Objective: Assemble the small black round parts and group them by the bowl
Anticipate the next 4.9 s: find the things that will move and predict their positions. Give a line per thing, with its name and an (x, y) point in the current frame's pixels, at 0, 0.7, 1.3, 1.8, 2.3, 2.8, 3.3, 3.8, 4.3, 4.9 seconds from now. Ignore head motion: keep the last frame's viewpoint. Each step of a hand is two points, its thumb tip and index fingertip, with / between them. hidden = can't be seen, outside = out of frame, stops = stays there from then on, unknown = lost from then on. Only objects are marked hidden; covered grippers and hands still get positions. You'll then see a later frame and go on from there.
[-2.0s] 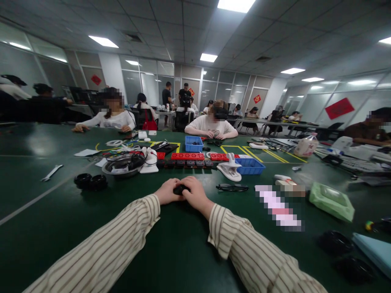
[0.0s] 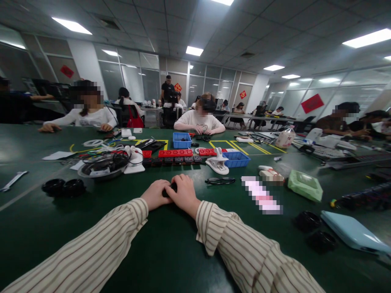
left hand: (173, 199)/(172, 193) (172, 198)/(173, 188) (173, 197)/(172, 186) (173, 198)/(174, 183) (172, 199)/(173, 189) (174, 198)/(170, 188) (171, 198)/(173, 186) (172, 198)/(171, 188) (174, 197)/(171, 185) (172, 198)/(174, 186)
right hand: (167, 186)/(173, 185) (167, 187)/(171, 184) (166, 186)/(173, 179) (170, 189)/(163, 180) (170, 189)/(166, 185) (164, 188)/(172, 182) (166, 193)/(162, 183) (167, 188)/(170, 184) (167, 185)/(173, 177) (170, 190)/(164, 186)

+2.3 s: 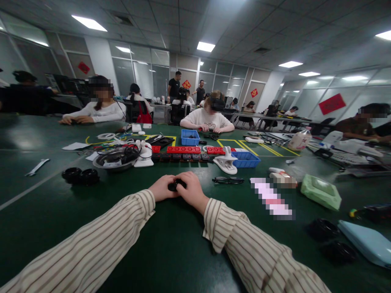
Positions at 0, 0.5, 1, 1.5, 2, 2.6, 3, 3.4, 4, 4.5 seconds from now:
right hand: (178, 185)/(174, 180) (172, 183)/(180, 178) (174, 188)/(171, 177) (175, 183)/(178, 179) (176, 180)/(181, 173) (178, 185)/(173, 181) (174, 182)/(182, 174) (179, 186)/(175, 180) (174, 185)/(180, 181) (178, 177)/(181, 171)

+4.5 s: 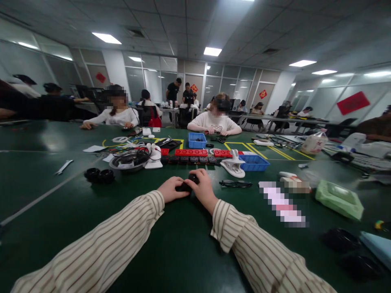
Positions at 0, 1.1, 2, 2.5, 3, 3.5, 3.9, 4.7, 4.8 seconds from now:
black round housing: (183, 187) (83, 192) (79, 188) stops
small black round insert: (193, 179) (193, 182) (189, 183) (137, 181) (69, 177) (71, 181) (74, 184) hidden hidden
left hand: (188, 194)/(188, 189) (91, 195)/(75, 195) (181, 198)/(184, 187) (132, 172)/(130, 157) (82, 176)/(61, 167) (85, 180)/(68, 175) (87, 184)/(76, 180) (139, 194)/(133, 172) (172, 219)/(176, 190)
right hand: (187, 180)/(189, 174) (191, 186)/(192, 176) (183, 186)/(186, 173) (184, 184)/(184, 178) (183, 185)/(183, 185) (183, 185)/(182, 187) (183, 186)/(182, 188) (188, 187)/(187, 183) (197, 186)/(195, 179)

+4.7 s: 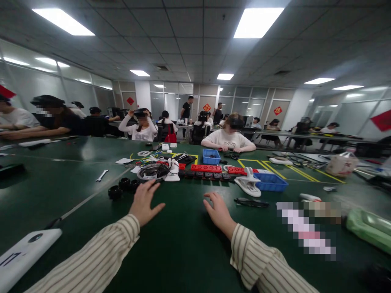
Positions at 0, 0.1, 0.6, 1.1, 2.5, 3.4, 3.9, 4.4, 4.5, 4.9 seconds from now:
black round housing: hidden (386, 283) (386, 283) (360, 278) (203, 191) (201, 191) (201, 194) stops
left hand: (163, 202)/(159, 182) (191, 229)/(194, 202) unknown
right hand: (205, 200)/(203, 196) (214, 199)/(211, 192) outside (345, 275)/(347, 272) (200, 191)/(202, 187) (198, 192)/(203, 186) (201, 195)/(200, 185) (203, 196)/(200, 192) (203, 196)/(198, 193) (199, 195)/(203, 186)

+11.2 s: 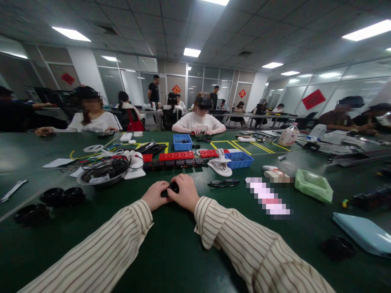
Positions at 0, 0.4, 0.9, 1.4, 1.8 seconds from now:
right hand: (170, 190)/(172, 184) (169, 186)/(173, 174) (172, 191)/(168, 186) (164, 192)/(173, 182) (169, 194)/(165, 181)

